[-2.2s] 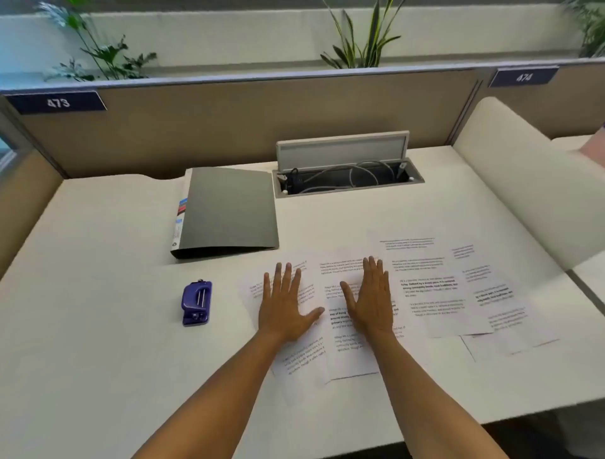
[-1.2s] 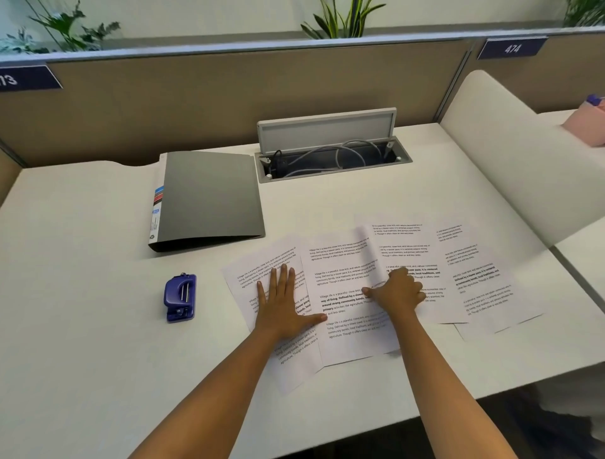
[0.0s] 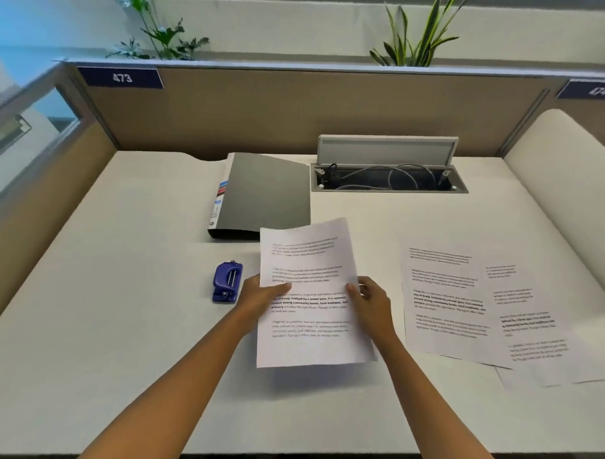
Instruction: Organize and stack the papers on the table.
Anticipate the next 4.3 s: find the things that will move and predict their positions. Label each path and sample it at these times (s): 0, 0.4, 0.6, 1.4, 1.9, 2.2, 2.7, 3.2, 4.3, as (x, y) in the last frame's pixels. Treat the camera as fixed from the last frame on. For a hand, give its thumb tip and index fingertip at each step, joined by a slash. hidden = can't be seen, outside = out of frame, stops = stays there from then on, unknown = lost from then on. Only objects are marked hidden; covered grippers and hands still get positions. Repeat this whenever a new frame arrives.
printed white paper sheet: (310, 293) (267, 288) (265, 287) (283, 300) (262, 315) hidden hidden hidden hidden
printed white paper sheet: (326, 312) (329, 310) (329, 310) (397, 249) (312, 299) (308, 316) (323, 291) (334, 262) (351, 300)
left hand: (291, 289)/(286, 279) (249, 281)/(243, 273) (246, 280)/(241, 272) (265, 292)/(262, 281) (267, 280)/(273, 288) (287, 302)/(285, 297) (304, 279)/(302, 275) (310, 248)/(304, 238) (332, 290)/(328, 283)
right hand: (350, 286)/(350, 282) (340, 306)/(374, 289) (342, 304)/(372, 294) (423, 273)/(418, 280) (347, 298)/(349, 312) (334, 312)/(346, 302) (349, 277)/(353, 272) (362, 255)/(365, 247) (399, 289)/(406, 283)

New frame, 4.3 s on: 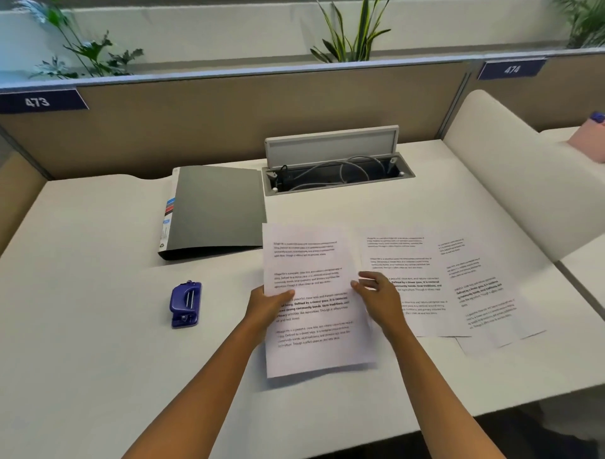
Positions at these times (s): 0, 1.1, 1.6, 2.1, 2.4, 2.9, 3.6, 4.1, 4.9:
printed white paper sheet: (314, 299) (309, 308) (308, 309) (266, 270) hidden hidden hidden hidden hidden
printed white paper sheet: (408, 282) (393, 280) (394, 250) (313, 307) (310, 308) (310, 257) (313, 265) (327, 279) (320, 301)
printed white paper sheet: (473, 289) (473, 289) (473, 289) (473, 289) (473, 289) (473, 289) (473, 289) (473, 289) (457, 291)
left hand: (293, 293)/(289, 286) (292, 302)/(288, 295) (292, 302)/(288, 297) (281, 275)/(287, 289) (292, 302)/(289, 296) (291, 256)/(289, 253) (291, 256)/(283, 243) (309, 281)/(303, 270) (301, 301)/(297, 291)
right hand: (357, 280)/(364, 273) (418, 280)/(438, 279) (433, 268)/(433, 269) (356, 302)/(356, 303) (342, 310)/(360, 293) (339, 253)/(340, 249) (340, 256)/(343, 249) (354, 274)/(354, 273) (453, 287)/(509, 294)

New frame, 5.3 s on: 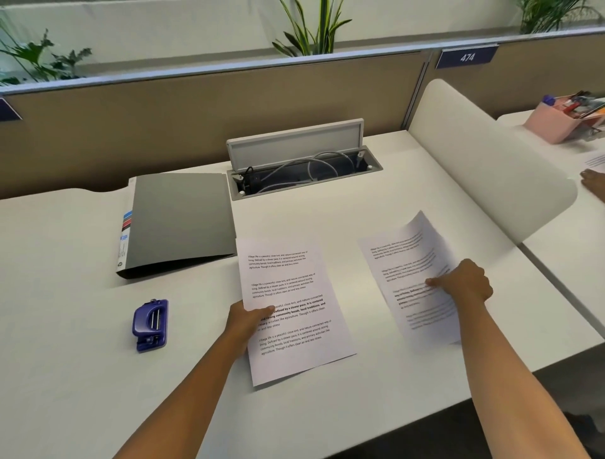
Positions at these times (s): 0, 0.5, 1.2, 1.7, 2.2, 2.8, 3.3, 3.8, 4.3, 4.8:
printed white paper sheet: (292, 309) (288, 313) (233, 276) hidden hidden hidden hidden hidden hidden hidden
printed white paper sheet: (419, 282) (390, 241) (290, 319) (281, 312) (271, 269) (265, 277) (269, 282) (275, 284) (268, 292) (246, 317)
left hand: (274, 310)/(268, 300) (271, 314)/(265, 304) (252, 285)/(264, 299) (264, 301)/(263, 299) (254, 268)/(252, 260) (252, 255)/(244, 241) (256, 261)/(244, 245) (261, 277)/(253, 260) (258, 295)/(251, 285) (218, 305)/(217, 299)
right hand: (424, 283)/(456, 278) (432, 223)/(429, 222) (331, 300)/(330, 299) (315, 295)/(334, 278) (307, 252)/(309, 248) (301, 248)/(305, 234) (301, 262)/(304, 248) (303, 279)/(307, 262) (308, 281)/(302, 283) (287, 296)/(287, 294)

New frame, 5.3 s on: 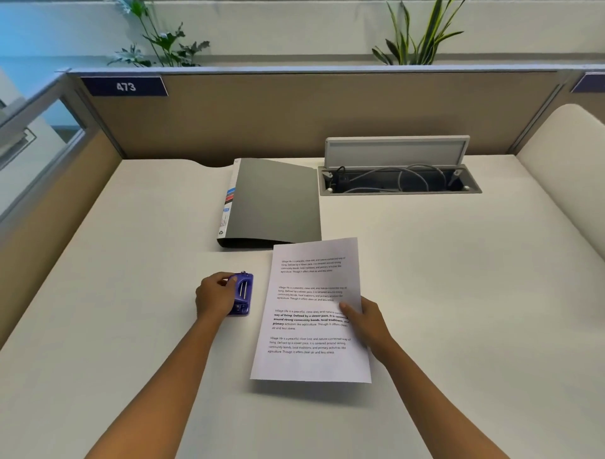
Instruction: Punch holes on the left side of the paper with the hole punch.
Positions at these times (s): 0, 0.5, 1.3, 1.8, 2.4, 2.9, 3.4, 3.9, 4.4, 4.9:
printed white paper sheet: (313, 310) (301, 318) (295, 313) (295, 316) (295, 320) stops
blue hole punch: (238, 293) (240, 307) (243, 316) (243, 317) (243, 317) (243, 318) (245, 316) (246, 322) stops
left hand: (235, 281)/(232, 276) (240, 294)/(238, 291) (244, 303)/(241, 300) (244, 303)/(240, 300) (244, 303)/(240, 300) (245, 303)/(240, 301) (247, 300)/(235, 298) (248, 270)/(233, 278) (249, 272)/(227, 267) (252, 273)/(230, 265)
right hand: (341, 304)/(337, 300) (329, 309)/(324, 306) (320, 300)/(317, 298) (318, 305)/(317, 303) (319, 307)/(317, 304) (319, 305)/(317, 303) (319, 301)/(316, 300) (319, 303)/(318, 300) (318, 302)/(320, 294) (317, 303)/(319, 293)

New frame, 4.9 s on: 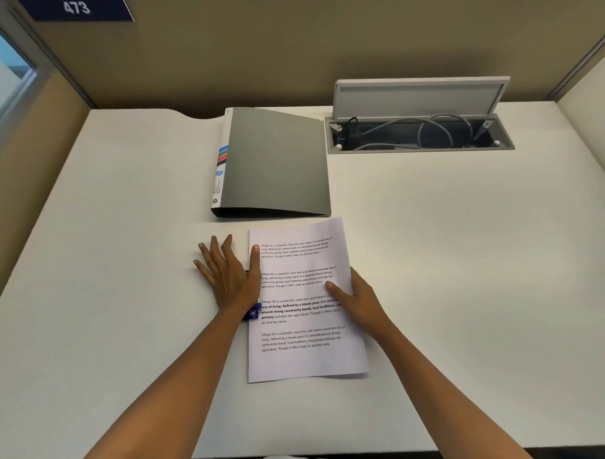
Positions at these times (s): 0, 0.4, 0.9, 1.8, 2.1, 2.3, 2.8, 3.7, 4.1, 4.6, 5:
printed white paper sheet: (302, 299) (304, 298) (303, 298) (304, 298) (303, 298) (306, 297) (399, 273) (451, 282) stops
blue hole punch: (251, 304) (250, 301) (250, 297) (234, 292) (222, 287) (221, 286) (226, 280) (222, 284) (220, 284) (198, 258) (178, 215)
left hand: (253, 248)/(228, 238) (253, 247)/(230, 237) (247, 248)/(232, 246) (244, 287)/(228, 293) (233, 283)/(213, 283) (236, 282)/(207, 277) (252, 272)/(218, 259) (239, 287)/(205, 271) (229, 279)/(203, 269) (196, 250)/(191, 248) (178, 206)/(174, 212)
right hand: (328, 281)/(330, 268) (328, 282)/(331, 268) (327, 284)/(330, 271) (328, 286)/(328, 275) (328, 285)/(328, 275) (331, 284)/(331, 274) (428, 270)/(427, 261) (450, 255)/(469, 243) (336, 244)/(348, 226) (336, 235)/(349, 217) (336, 235)/(347, 216)

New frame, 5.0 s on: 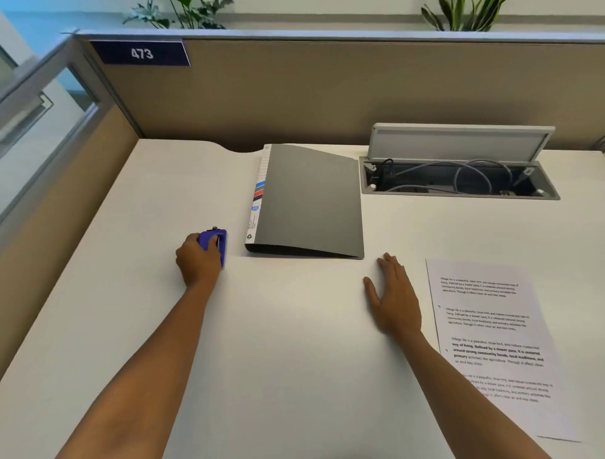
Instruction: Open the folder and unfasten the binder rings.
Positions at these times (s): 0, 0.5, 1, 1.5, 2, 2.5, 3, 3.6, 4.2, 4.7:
gray ring binder: (306, 201) (306, 201) (309, 201) (310, 217) (318, 267) (290, 294) (269, 296) (269, 300) (274, 318) (272, 319)
left hand: (212, 239)/(208, 245) (260, 242)/(244, 212) (288, 242)/(281, 207) (284, 267)/(275, 231) (284, 316)/(274, 277) (219, 336)/(228, 322) (179, 349)/(138, 364) (250, 342)/(236, 298) (275, 338)/(251, 310) (273, 338)/(253, 314)
right hand: (369, 280)/(381, 260) (369, 279)/(382, 260) (369, 279)/(380, 262) (375, 280)/(373, 262) (339, 319)/(351, 298) (308, 342)/(336, 294) (309, 344)/(336, 294) (310, 354)/(331, 296) (318, 382)/(288, 330) (320, 391)/(291, 335)

